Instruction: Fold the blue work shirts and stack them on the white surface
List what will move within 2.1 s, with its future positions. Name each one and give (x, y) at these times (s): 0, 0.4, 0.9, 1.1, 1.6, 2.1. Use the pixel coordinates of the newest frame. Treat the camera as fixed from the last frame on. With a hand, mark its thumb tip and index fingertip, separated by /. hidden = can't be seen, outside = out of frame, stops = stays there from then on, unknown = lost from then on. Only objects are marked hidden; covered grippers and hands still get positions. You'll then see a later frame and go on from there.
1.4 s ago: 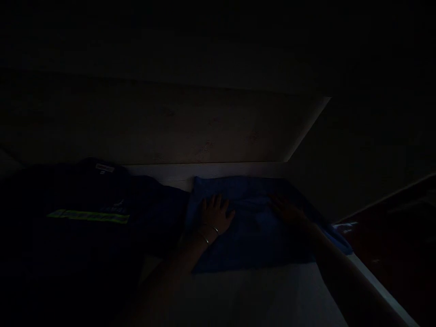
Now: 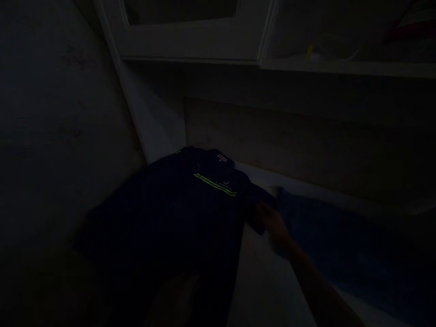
navy work shirt with thin reflective stripes: (194, 234) (200, 252) (268, 275) (265, 283) (243, 261) (237, 258)
left hand: (187, 286)/(198, 279) (203, 273)/(201, 282) outside (278, 250)/(277, 237) (199, 185)/(197, 189) (197, 181)/(194, 180)
right hand: (255, 205)/(252, 205) (263, 192)/(262, 191) unknown

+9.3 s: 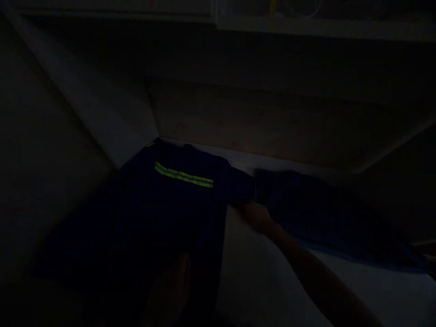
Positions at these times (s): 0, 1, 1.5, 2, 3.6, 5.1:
blue work shirt with wide reflective stripes: (163, 236) (246, 258) (231, 243) (229, 242) (227, 197) (225, 200)
left hand: (183, 266)/(186, 257) (229, 215)/(234, 206) (159, 179)/(161, 178) (168, 161)/(169, 156) (216, 162)/(219, 160) (219, 158)/(217, 159)

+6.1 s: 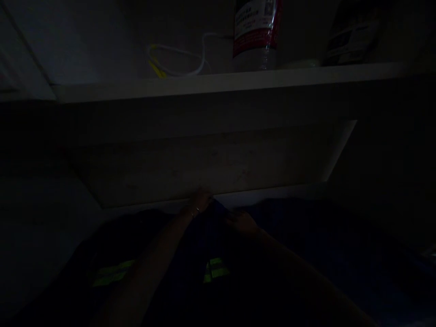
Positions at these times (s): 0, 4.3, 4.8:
blue work shirt with wide reflective stripes: (208, 272) (318, 253) (363, 271)
right hand: (228, 226)/(223, 223) (362, 205)/(354, 202) (381, 246)/(379, 227)

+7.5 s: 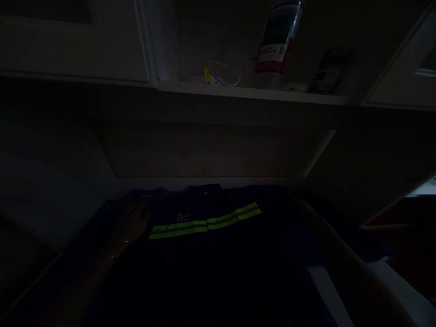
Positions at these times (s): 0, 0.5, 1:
left hand: (143, 216)/(145, 208) (144, 236)/(150, 226) unknown

